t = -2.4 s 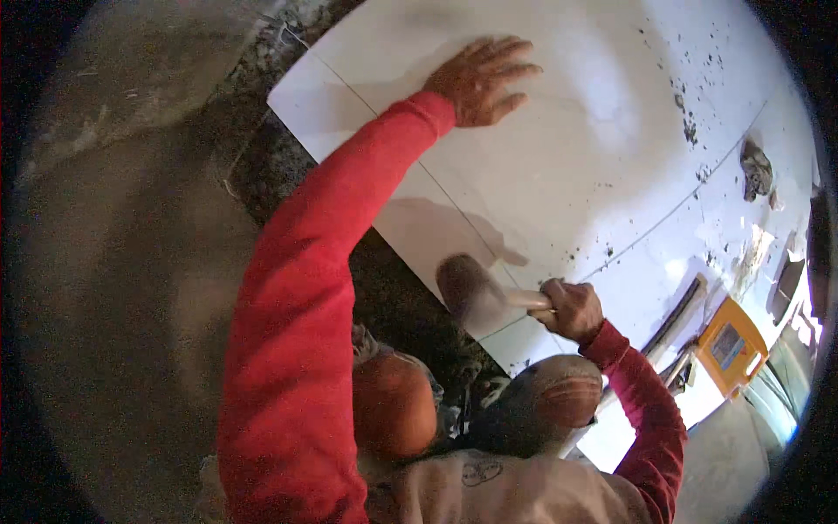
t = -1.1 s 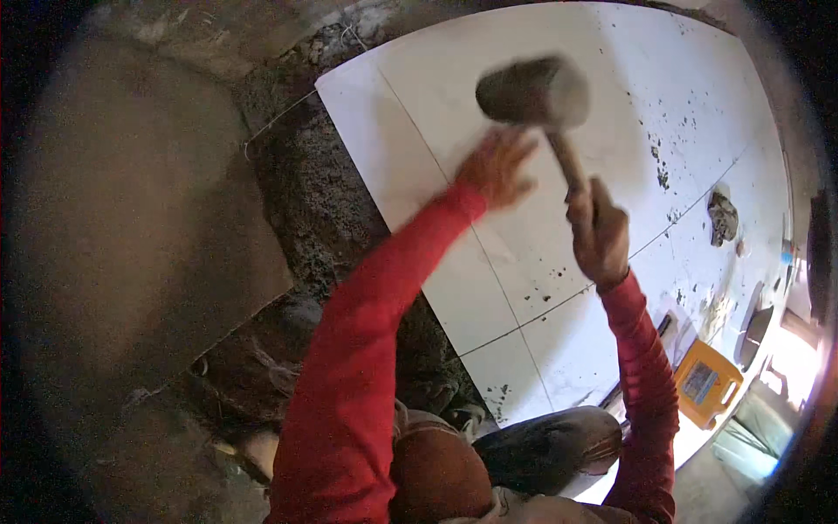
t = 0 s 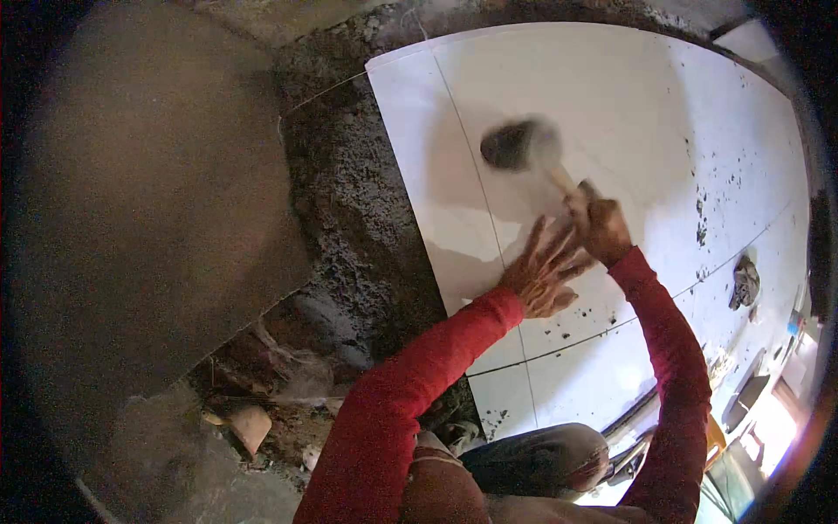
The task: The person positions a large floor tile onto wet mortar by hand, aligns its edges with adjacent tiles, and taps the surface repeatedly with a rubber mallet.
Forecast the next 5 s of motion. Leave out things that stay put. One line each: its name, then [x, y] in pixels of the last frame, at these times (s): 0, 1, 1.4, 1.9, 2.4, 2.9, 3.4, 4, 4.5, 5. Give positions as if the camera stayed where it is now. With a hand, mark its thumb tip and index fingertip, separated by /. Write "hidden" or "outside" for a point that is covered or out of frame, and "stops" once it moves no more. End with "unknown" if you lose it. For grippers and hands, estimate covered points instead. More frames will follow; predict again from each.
rubber mallet with wooden handle: [550, 168] [518, 164] [566, 105] [525, 87] [550, 145] [548, 183] [539, 197] [571, 169] [551, 165] [524, 160]
right hand: [572, 203]/[581, 184] [558, 188]/[571, 175] [556, 158]/[572, 150] [547, 148]/[560, 142] [576, 188]/[580, 169] [570, 218]/[577, 199] [568, 229]/[575, 204] [581, 224]/[585, 201] [571, 209]/[578, 188] [554, 197]/[567, 171]

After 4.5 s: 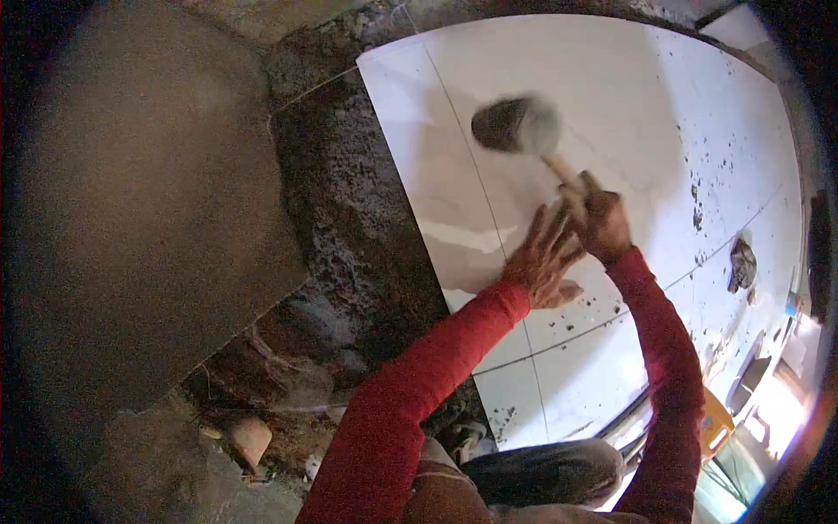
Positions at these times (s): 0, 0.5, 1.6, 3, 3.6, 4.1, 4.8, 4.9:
rubber mallet with wooden handle: [547, 155] [520, 150] hidden [566, 360] [613, 288] [591, 160] [596, 156] [590, 161]
left hand: [583, 292]/[591, 236] [576, 292]/[585, 239] [559, 286]/[582, 247] [502, 343]/[546, 281] [573, 170]/[586, 126] [525, 103]/[535, 69] [518, 102]/[522, 66] [506, 93]/[509, 61]
right hand: [569, 198]/[575, 177] [552, 186]/[563, 159] [645, 285]/[640, 289] [541, 402]/[541, 400] [589, 346]/[605, 329] [575, 250]/[612, 213] [576, 244]/[613, 205] [577, 243]/[612, 203]

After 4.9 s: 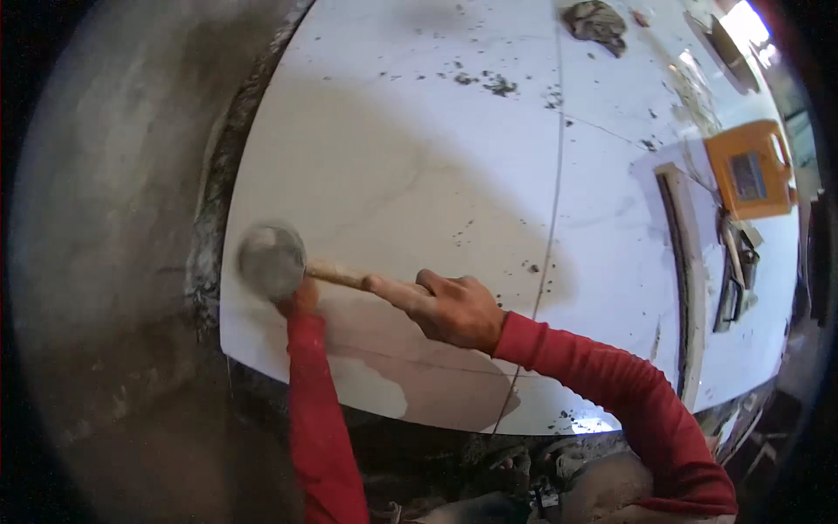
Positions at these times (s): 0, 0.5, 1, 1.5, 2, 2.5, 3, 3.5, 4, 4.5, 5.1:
rubber mallet with wooden handle: [327, 272] [272, 290] [262, 276] [276, 265] [301, 259] [340, 280] [343, 307] [303, 336] [286, 344] [310, 313] [330, 329]
left hand: [294, 253]/[269, 235] [279, 263]/[257, 244] [278, 268]/[256, 250] [278, 268]/[250, 251] [274, 270]/[253, 261] [269, 263]/[248, 249] [263, 264]/[245, 249] [262, 265]/[246, 246] [265, 255]/[242, 243] stops
right hand: [413, 304]/[375, 268] [381, 318]/[348, 289] [379, 316]/[334, 286] [375, 310]/[334, 281] [368, 303]/[328, 263] [391, 329]/[359, 304] [414, 348]/[374, 315] [409, 354]/[373, 329] [398, 369]/[376, 346] [420, 345]/[386, 328] [431, 355]/[408, 335]

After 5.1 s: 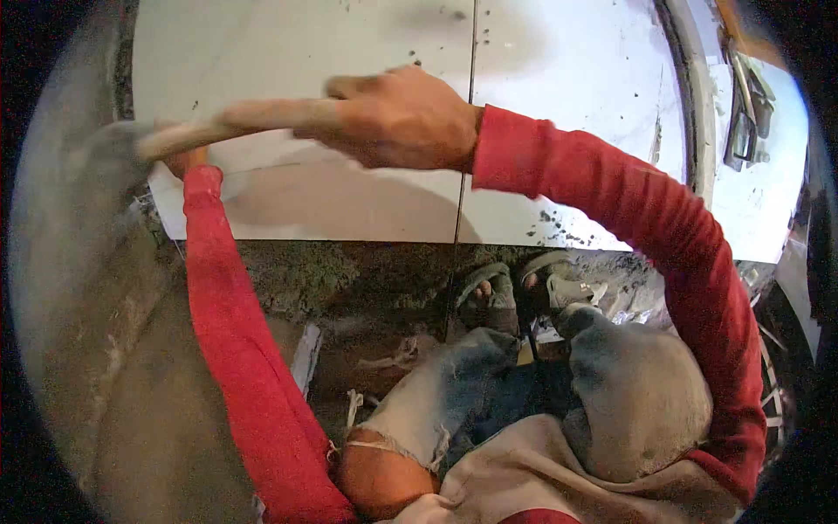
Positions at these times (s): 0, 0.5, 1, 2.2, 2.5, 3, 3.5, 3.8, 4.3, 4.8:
rubber mallet with wooden handle: [190, 136] [577, 23] [592, 20] [360, 121] [360, 114] [330, 59] [312, 32] outside [619, 27] [619, 27]
left hand: [187, 124]/[168, 119] [360, 145]/[310, 122] [451, 210]/[380, 159] [452, 218]/[376, 150] unknown
right hand: [327, 131]/[290, 113] [586, 60]/[582, 44] [608, 78]/[603, 65] [437, 145]/[404, 108] [437, 145]/[405, 107] [420, 108]/[396, 59] [398, 79]/[372, 29] [479, 41]/[477, 33] [562, 98]/[564, 89] [502, 142]/[508, 133]

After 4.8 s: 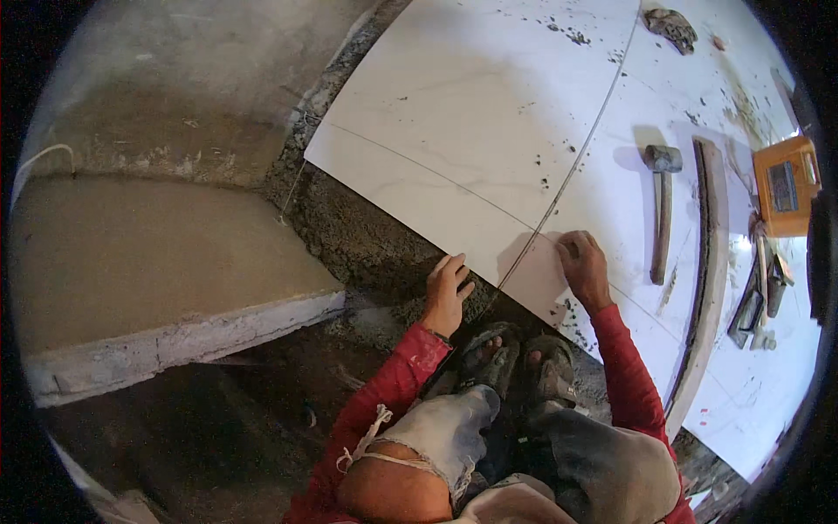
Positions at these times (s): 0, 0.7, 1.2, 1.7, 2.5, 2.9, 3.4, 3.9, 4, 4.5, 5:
left hand: [454, 254]/[457, 251] [449, 251]/[456, 250] [424, 235]/[437, 238] [413, 231]/[403, 222] [290, 127]/[278, 131] [291, 107]/[290, 115] [293, 113]/[296, 120] [289, 114]/[294, 120] [289, 115]/[294, 123] [290, 116]/[285, 126] [292, 112]/[292, 121]
right hand: [560, 246]/[567, 244] [598, 219]/[602, 250] [595, 224]/[591, 240] [605, 223]/[605, 239] [457, 134]/[455, 102] [453, 129]/[449, 96] stops

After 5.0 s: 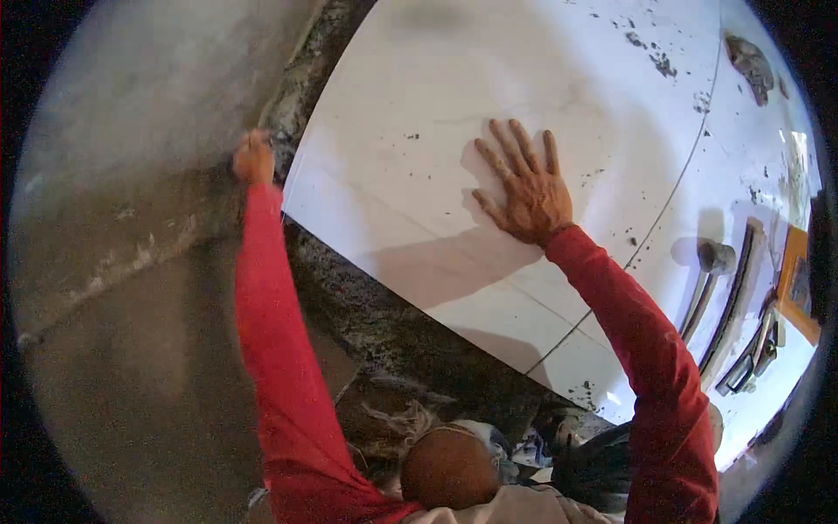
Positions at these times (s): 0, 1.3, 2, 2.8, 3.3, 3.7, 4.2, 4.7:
thin metal stake with guide string: [257, 141] [253, 156] [273, 144] [267, 140] [277, 150] [287, 176] [285, 181] [334, 147]
left hand: [255, 130]/[258, 136] [253, 135]/[236, 137] [275, 136]/[257, 135] [276, 127]/[270, 126] [291, 138]/[287, 130] [306, 151]/[302, 150] [302, 149]/[293, 140] [307, 146]/[300, 145]
right hand: [480, 191]/[482, 140] [482, 194]/[484, 142] [478, 197]/[484, 142] [485, 187]/[488, 137] [488, 199]/[498, 162] [475, 241]/[479, 225] [480, 231]/[483, 222] [476, 234]/[483, 224]

